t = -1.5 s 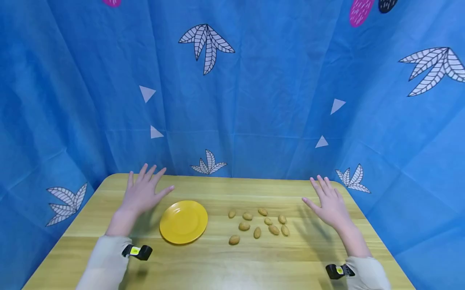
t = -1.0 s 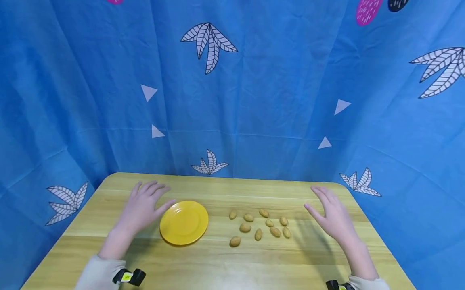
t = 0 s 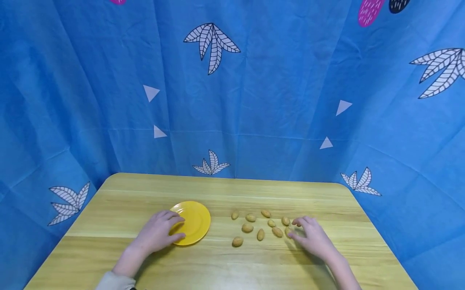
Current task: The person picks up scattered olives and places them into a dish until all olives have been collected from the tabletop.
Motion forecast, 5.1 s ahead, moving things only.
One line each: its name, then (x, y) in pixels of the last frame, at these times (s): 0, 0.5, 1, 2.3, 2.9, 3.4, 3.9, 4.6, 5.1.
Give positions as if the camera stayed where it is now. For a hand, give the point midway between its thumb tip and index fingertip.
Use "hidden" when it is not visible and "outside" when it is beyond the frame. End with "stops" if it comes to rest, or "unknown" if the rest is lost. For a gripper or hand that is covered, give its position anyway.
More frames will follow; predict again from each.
tan oval olive: (288, 233) (289, 232) (288, 233) (262, 220) (226, 210) (204, 203) (195, 206) (182, 213) (180, 212)
left hand: (187, 226) (189, 230) (189, 231) (189, 233) (189, 233) (190, 232) (189, 234) (184, 237) (184, 237)
right hand: (291, 227) (289, 231) (290, 233) (264, 221) (229, 210) (208, 204) (198, 206) (186, 212) (184, 211)

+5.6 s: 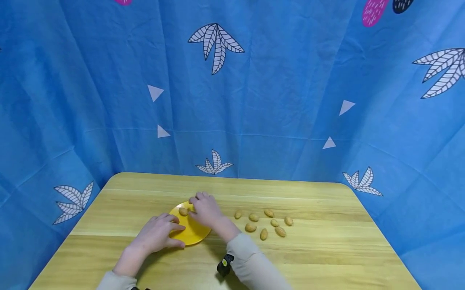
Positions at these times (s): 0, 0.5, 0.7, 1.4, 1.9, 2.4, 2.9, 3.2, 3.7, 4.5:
tan oval olive: (240, 241) (240, 241) (240, 241) (240, 241) (240, 241) (239, 240) (234, 235) (227, 228) (215, 219) (199, 209)
right hand: (192, 206) (205, 207) (211, 208) (237, 226) (243, 239) (243, 240) (237, 234) (231, 229) (218, 220) (202, 209)

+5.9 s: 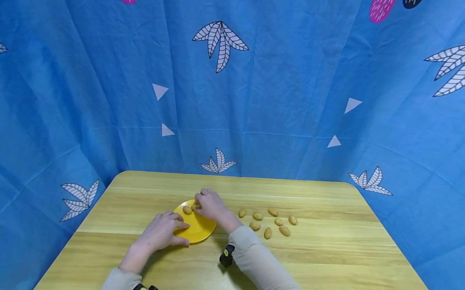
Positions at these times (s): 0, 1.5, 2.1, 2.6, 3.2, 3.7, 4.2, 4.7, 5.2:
tan oval olive: (242, 213) (242, 213) (242, 213) (243, 212) (242, 211) (235, 209) (221, 211) (210, 212) (206, 212)
right hand: (199, 207) (237, 203) (244, 206) (242, 210) (243, 214) (233, 210) (221, 211) (211, 212) (207, 211)

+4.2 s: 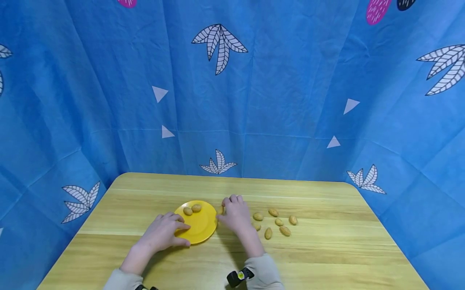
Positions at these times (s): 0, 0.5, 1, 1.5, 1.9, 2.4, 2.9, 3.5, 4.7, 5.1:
tan oval olive: (222, 211) (210, 212) (206, 213) stops
tan oval olive: (257, 227) (257, 227) (257, 227) (257, 227) (257, 227) (257, 227) (257, 227) (257, 227) (252, 226) (239, 226)
right hand: (222, 211) (212, 213) (208, 212) (207, 210) (207, 211) (215, 209) (229, 209) (246, 219) (254, 225) (241, 225)

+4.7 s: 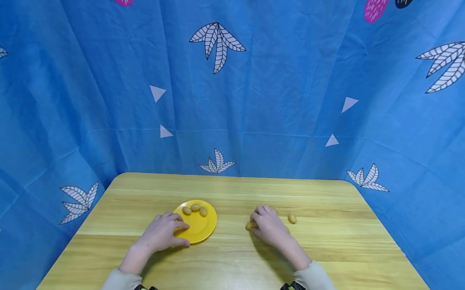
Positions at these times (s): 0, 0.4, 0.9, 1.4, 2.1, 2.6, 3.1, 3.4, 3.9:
tan oval olive: (251, 226) (238, 226) (219, 223) (206, 217) (197, 215) stops
right hand: (253, 225) (241, 225) (222, 222) (208, 217) (199, 213) (198, 212) (198, 211) (203, 209) (221, 207)

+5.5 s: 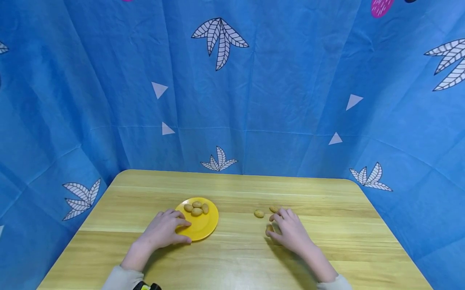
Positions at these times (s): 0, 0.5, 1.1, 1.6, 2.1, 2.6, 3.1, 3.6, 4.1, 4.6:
tan oval olive: (269, 229) (269, 230) (264, 229) (250, 226) (235, 223) (218, 221) (207, 219) stops
right hand: (270, 226) (271, 229) (265, 229) (252, 225) (236, 223) (219, 221) (209, 219) (209, 218) (210, 217) (221, 212)

